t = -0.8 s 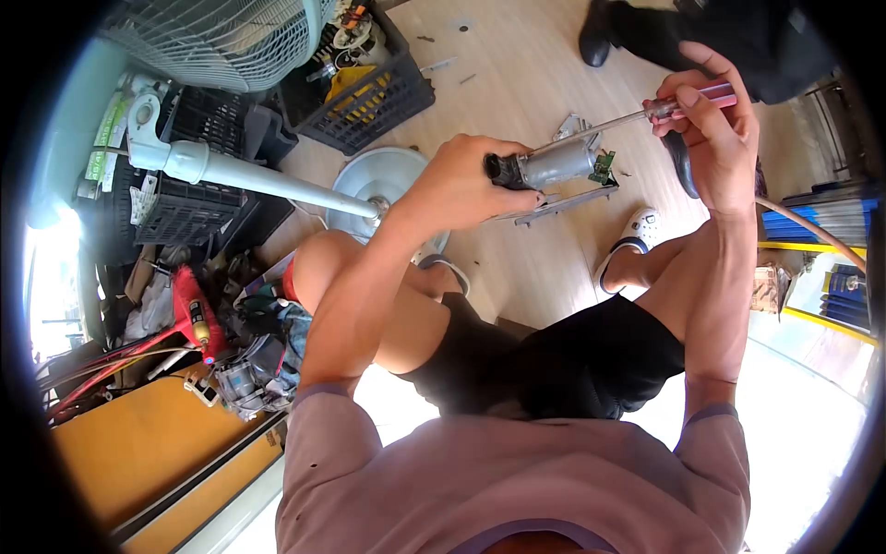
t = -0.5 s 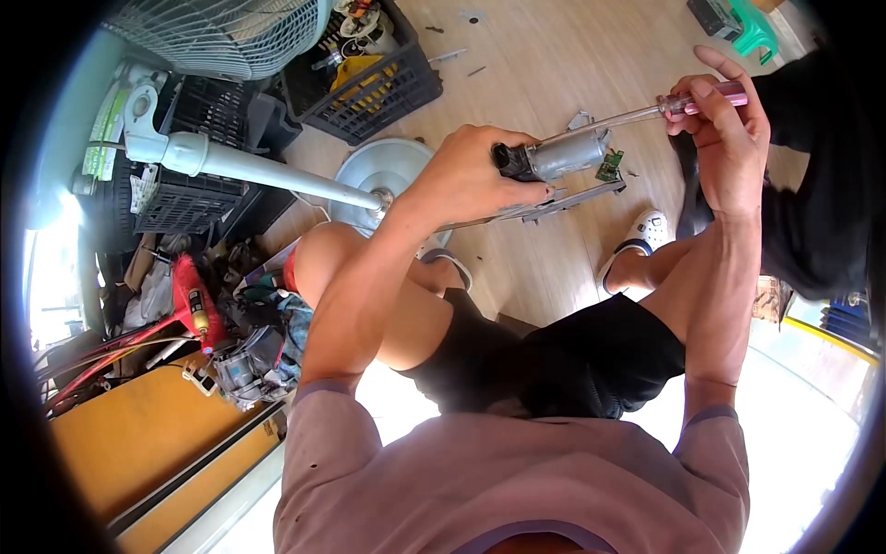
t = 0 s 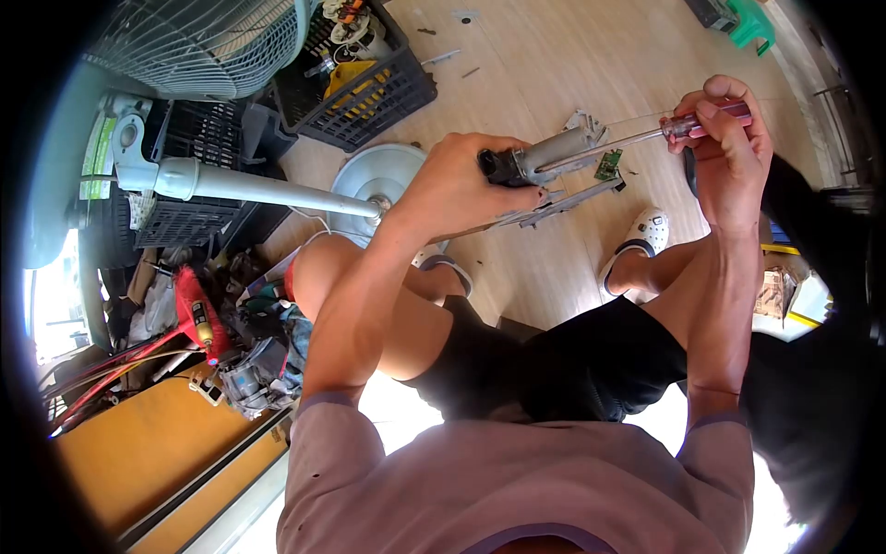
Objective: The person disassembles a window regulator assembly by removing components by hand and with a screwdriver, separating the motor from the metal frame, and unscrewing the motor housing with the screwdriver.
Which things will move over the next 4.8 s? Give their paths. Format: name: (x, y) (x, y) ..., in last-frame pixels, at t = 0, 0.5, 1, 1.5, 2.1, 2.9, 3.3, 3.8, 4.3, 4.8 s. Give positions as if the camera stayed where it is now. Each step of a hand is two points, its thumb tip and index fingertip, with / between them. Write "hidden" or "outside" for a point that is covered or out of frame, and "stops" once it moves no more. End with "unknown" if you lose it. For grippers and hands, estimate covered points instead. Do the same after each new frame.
window regulator motor assembly with metal frame: (545, 162) (541, 159) (542, 158) (539, 158) (552, 154) (565, 153) (564, 147) (568, 155) (571, 168) (581, 162)
red-handled screwdriver: (653, 133) (644, 128) (646, 129) (647, 131) (659, 120) (675, 125) (670, 131) (667, 129) (669, 137) (684, 137)
left hand: (533, 199)/(527, 164) (533, 193)/(527, 162) (537, 194)/(528, 162) (537, 194)/(528, 162) (550, 188)/(538, 158) (564, 186)/(549, 155) (564, 183)/(551, 152) (570, 188)/(557, 156) (568, 199)/(555, 163) (583, 191)/(567, 159)
right hand: (709, 108)/(698, 83) (702, 102)/(688, 80) (705, 103)/(692, 80) (708, 105)/(691, 69) (753, 76)/(740, 84) (757, 75)/(761, 106) (777, 93)/(738, 84) (741, 76)/(736, 94) (754, 85)/(733, 88) (769, 97)/(771, 131)

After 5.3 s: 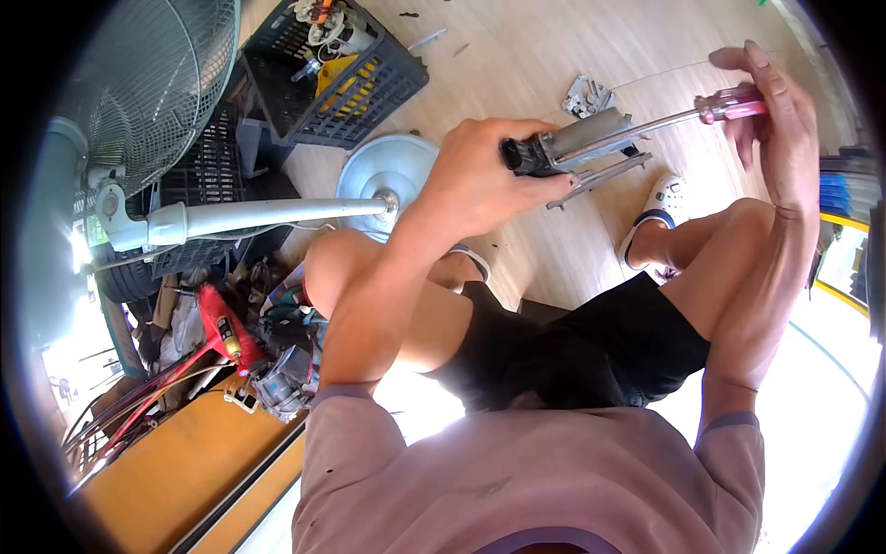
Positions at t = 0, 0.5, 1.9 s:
red-handled screwdriver: (674, 119) (690, 137) (698, 145)
right hand: (755, 57)/(719, 64) (772, 97)/(736, 85) (779, 109)/(739, 73)

